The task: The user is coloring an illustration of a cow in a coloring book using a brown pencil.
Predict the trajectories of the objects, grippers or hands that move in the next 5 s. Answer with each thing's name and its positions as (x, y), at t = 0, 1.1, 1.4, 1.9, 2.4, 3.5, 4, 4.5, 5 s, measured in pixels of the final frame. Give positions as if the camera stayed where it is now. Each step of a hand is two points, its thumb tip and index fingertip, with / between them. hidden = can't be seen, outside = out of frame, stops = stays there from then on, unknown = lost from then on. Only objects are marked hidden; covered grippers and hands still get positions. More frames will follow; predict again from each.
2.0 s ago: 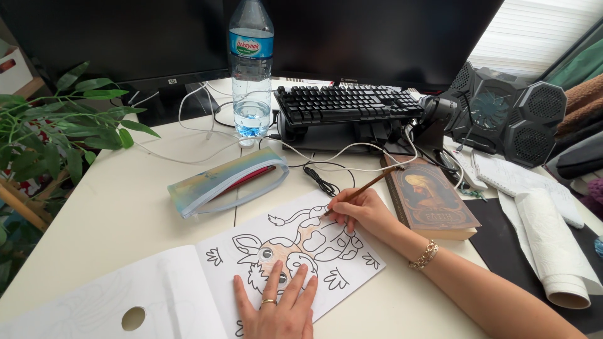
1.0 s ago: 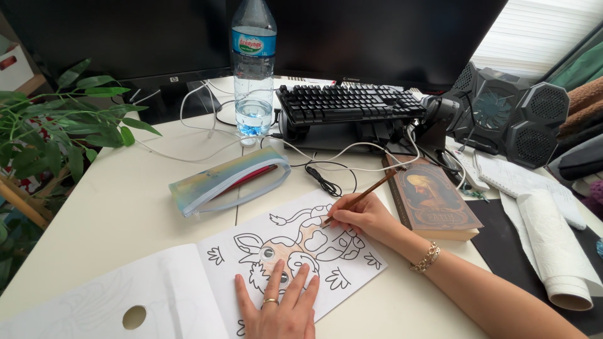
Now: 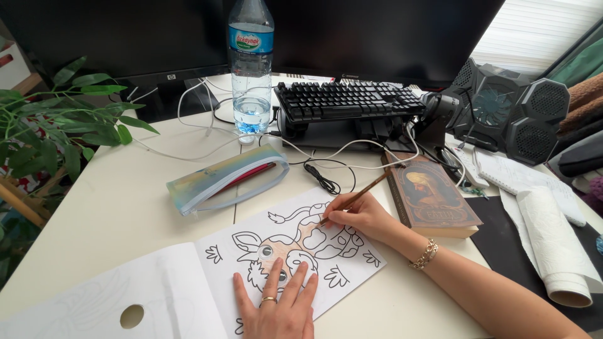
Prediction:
right hand: (331, 216)/(327, 217) (335, 213)/(333, 218) (334, 213)/(332, 217) (336, 214)/(335, 218) (334, 215)/(331, 219) (338, 211)/(336, 216) (339, 211)/(337, 217) (338, 218)/(337, 223) (341, 219)/(339, 223)

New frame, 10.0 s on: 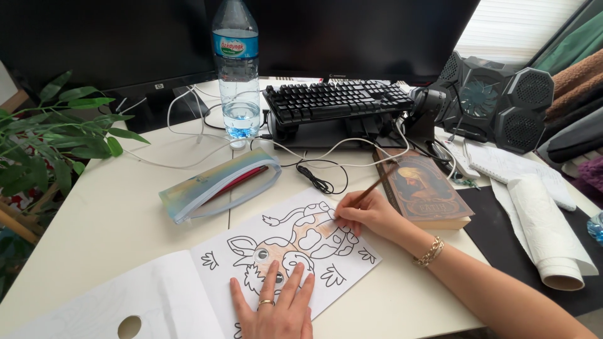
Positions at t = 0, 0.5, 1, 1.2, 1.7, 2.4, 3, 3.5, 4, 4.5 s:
brown pencil: (365, 194) (365, 192) (367, 193) (369, 192) (370, 191) (373, 188) (381, 185) (383, 216) (394, 227) (389, 209)
open coloring book with cow picture: (212, 308) (212, 308) (212, 308) (212, 308) (212, 308) (212, 308) (212, 307) (219, 297) (223, 292) (230, 292)
left hand: (303, 312)/(309, 276) (303, 312)/(309, 275) (303, 311)/(309, 275) (303, 312)/(308, 275) (303, 312)/(308, 275) (303, 310)/(308, 275) (304, 312)/(309, 275) (320, 338)/(311, 294) (314, 318)/(315, 306) (434, 336)/(414, 307)
right hand: (342, 211)/(340, 217) (342, 209)/(341, 215) (344, 210)/(342, 215) (344, 210)/(343, 215) (346, 208)/(345, 214) (348, 205)/(347, 211) (356, 193)/(348, 195) (353, 201)/(341, 200) (363, 211)/(350, 208) (373, 240)/(369, 243)

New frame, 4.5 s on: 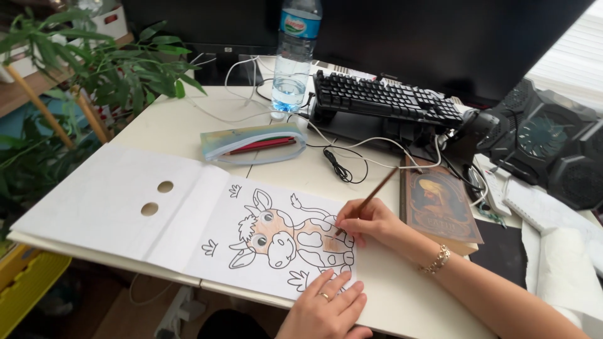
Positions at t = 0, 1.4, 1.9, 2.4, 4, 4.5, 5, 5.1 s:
brown pencil: (367, 201) (357, 196) (358, 195) (350, 201) (350, 202) (350, 200) (353, 201) (355, 201)
left hand: (366, 329)/(357, 296) (345, 310)/(338, 301) stops
right hand: (342, 224)/(339, 226) (342, 224)/(340, 229) (342, 223)/(340, 228) (336, 231)/(334, 233) (337, 234)/(336, 236) (341, 235)/(339, 238) stops

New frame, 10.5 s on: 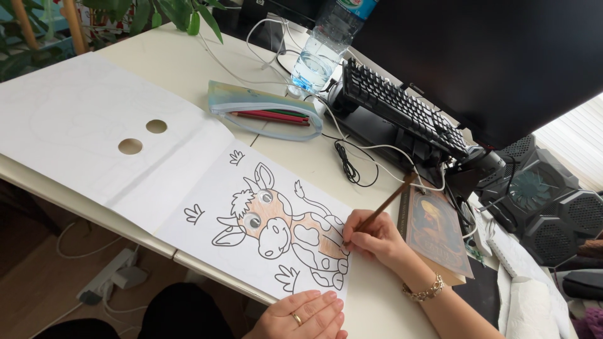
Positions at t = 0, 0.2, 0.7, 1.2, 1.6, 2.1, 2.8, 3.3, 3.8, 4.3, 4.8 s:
right hand: (354, 239)/(351, 242) (356, 239)/(352, 242) (356, 242)/(353, 245) (357, 240)/(353, 244) (353, 235)/(349, 238) (353, 233)/(349, 236) (355, 231)/(350, 235) (344, 228)/(341, 231) (342, 224)/(337, 226) stops

